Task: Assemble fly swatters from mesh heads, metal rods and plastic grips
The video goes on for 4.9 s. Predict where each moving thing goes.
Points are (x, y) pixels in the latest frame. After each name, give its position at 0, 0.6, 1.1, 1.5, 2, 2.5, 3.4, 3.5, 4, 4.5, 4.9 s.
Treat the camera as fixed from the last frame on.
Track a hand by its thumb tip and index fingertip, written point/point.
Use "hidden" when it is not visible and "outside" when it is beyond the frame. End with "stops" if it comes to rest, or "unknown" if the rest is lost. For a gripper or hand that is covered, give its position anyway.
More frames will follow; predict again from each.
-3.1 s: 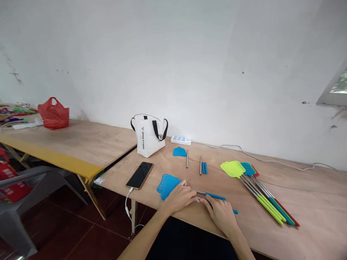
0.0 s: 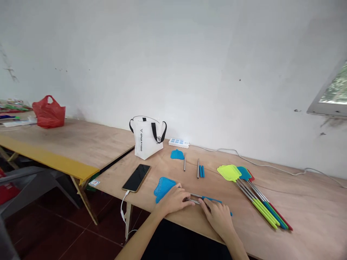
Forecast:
blue telescopic fly swatter: (194, 201) (190, 196) (191, 195) (197, 191) (198, 193) (198, 191) stops
blue telescopic fly swatter: (195, 196) (190, 190) (190, 190) (196, 186) stops
left hand: (196, 204)/(185, 204) (181, 195)/(179, 190) (165, 185)/(166, 179) (174, 186)/(173, 176) (174, 182)/(174, 172) stops
right hand: (202, 201)/(203, 204) (201, 200)/(203, 199) (207, 202)/(203, 197) (212, 199)/(208, 193) (215, 200)/(210, 192) (221, 201)/(214, 193) (223, 199)/(219, 193) stops

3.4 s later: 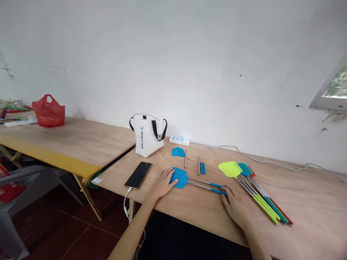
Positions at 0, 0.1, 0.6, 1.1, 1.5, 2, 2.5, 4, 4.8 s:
blue telescopic fly swatter: (200, 186) (199, 186) (199, 186) (199, 186) (199, 186) (199, 186) (198, 186) (236, 183) (239, 188)
blue telescopic fly swatter: (198, 181) (198, 181) (199, 181) (199, 181) (199, 182) (199, 183) (198, 181) (238, 182) (242, 186)
right hand: (224, 195)/(220, 190) (224, 195)/(220, 190) (224, 195)/(220, 190) (223, 195)/(220, 190) (224, 195)/(220, 190) (223, 194)/(220, 191) (222, 194)/(218, 191) (242, 193)/(238, 187) (248, 198)/(247, 194)

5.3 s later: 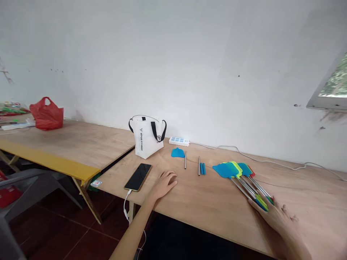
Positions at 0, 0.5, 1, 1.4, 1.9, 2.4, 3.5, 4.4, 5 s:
blue telescopic fly swatter: (239, 188) (244, 187) (246, 187) (245, 186) (242, 188) stops
short metal rod: (185, 160) (185, 160) (185, 160) (185, 160) (185, 160) (185, 160) (196, 165) (202, 188) (199, 191)
short metal rod: (199, 166) (199, 166) (199, 166) (199, 166) (199, 166) (199, 166) (198, 165) (203, 186) (200, 190)
blue plastic grip: (202, 168) (202, 168) (202, 168) (202, 168) (202, 168) (202, 168) (200, 170) (206, 183) (205, 183)
blue plastic grip: (204, 168) (204, 168) (204, 168) (204, 168) (204, 168) (204, 168) (202, 168) (211, 184) (217, 187)
left hand: (177, 181)/(179, 178) (176, 182)/(179, 177) (176, 182)/(178, 177) (176, 182)/(179, 177) (176, 182)/(179, 178) (182, 180)/(182, 170) (194, 174)/(204, 169) (201, 187)/(199, 185) (198, 194)/(194, 188)
right hand: (251, 199)/(259, 192) (251, 195)/(257, 193) (251, 194)/(257, 192) (250, 194)/(258, 193) (218, 200)/(217, 188) (209, 198)/(210, 185) (198, 174)/(197, 169) (211, 197)/(205, 187) (212, 198)/(210, 185)

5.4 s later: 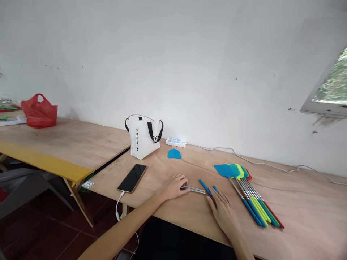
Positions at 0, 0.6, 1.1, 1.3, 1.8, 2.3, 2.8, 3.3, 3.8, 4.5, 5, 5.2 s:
short metal rod: (194, 188) (192, 189) (187, 186) (187, 186) (187, 186) (187, 186) (187, 186) (187, 186) (187, 186) (187, 186) (193, 191) (192, 191)
blue plastic grip: (205, 187) (206, 190) (212, 195) (212, 193) (212, 193) (212, 193) (212, 193) (212, 193) (212, 193) (212, 193) (210, 191) (210, 189)
stack of blue mesh heads: (174, 154) (174, 154) (174, 154) (174, 154) (175, 155) (172, 155) (170, 156) (168, 159) (169, 162) (158, 176) stops
left hand: (190, 191)/(187, 188) (191, 192)/(189, 188) (184, 170)/(182, 168) (181, 165)/(178, 158) (182, 161)/(182, 159) (178, 160)/(178, 162) (178, 160)/(177, 160) (177, 160)/(174, 156) (176, 163)/(177, 159) (166, 177)/(168, 172) (191, 195)/(195, 193) (190, 197)/(192, 195)
right hand: (208, 199)/(207, 189) (208, 201)/(204, 190) (210, 200)/(208, 194) (203, 202)/(199, 191) (202, 202)/(195, 193) (201, 201)/(195, 195) (201, 201)/(195, 195) (202, 202)/(195, 195) (202, 202)/(196, 195) (206, 199)/(198, 194) (211, 201)/(204, 191) (213, 199)/(207, 189)

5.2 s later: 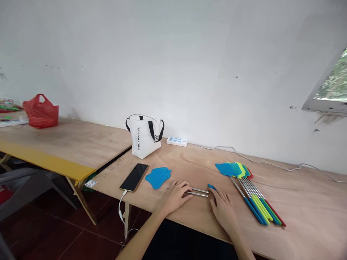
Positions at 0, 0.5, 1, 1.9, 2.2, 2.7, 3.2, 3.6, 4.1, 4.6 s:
blue plastic grip: (211, 188) (214, 194) (212, 192) (205, 198) stops
blue plastic grip: (218, 195) (218, 195) (228, 193) (228, 193) (228, 193) (228, 193) (228, 193) (228, 193) (214, 191) (213, 191)
left hand: (191, 196)/(193, 194) (191, 193)/(190, 194) (188, 189)/(189, 191) (193, 195)/(193, 197) (194, 197)/(193, 197) (192, 195)/(190, 190) (193, 195)/(189, 192) (193, 196)/(189, 195) (190, 191)/(188, 192) (188, 188)/(187, 190)
right hand: (214, 198)/(208, 188) (215, 195)/(214, 194) (217, 196)/(212, 192) (207, 199)/(203, 197) (202, 200)/(199, 199) (207, 196)/(205, 191) (203, 199)/(205, 199) (203, 198)/(205, 199) (217, 197)/(212, 189) (218, 196)/(209, 189)

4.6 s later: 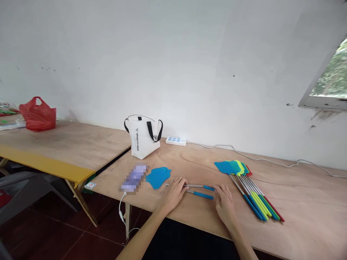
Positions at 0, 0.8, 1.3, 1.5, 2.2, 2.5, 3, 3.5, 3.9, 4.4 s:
blue plastic grip: (211, 188) (211, 189) (209, 191) (206, 193) (201, 179) (200, 180) (200, 179) (199, 183) (203, 184) (203, 186)
left hand: (187, 187)/(187, 188) (189, 187)/(188, 189) (190, 188)/(189, 190) (192, 189)/(191, 191) (187, 182)/(187, 186) (187, 182)/(187, 185) (185, 183)/(187, 183) (186, 187)/(188, 189) (187, 194)/(191, 193) (184, 189)/(188, 189)
right hand: (217, 194)/(208, 187) (218, 195)/(208, 189) (212, 193)/(204, 190) (207, 195)/(202, 191) (211, 191)/(211, 178) (212, 191)/(210, 180) (210, 193)/(208, 179) (204, 197)/(201, 193) (208, 198)/(203, 192) (205, 195)/(204, 196)

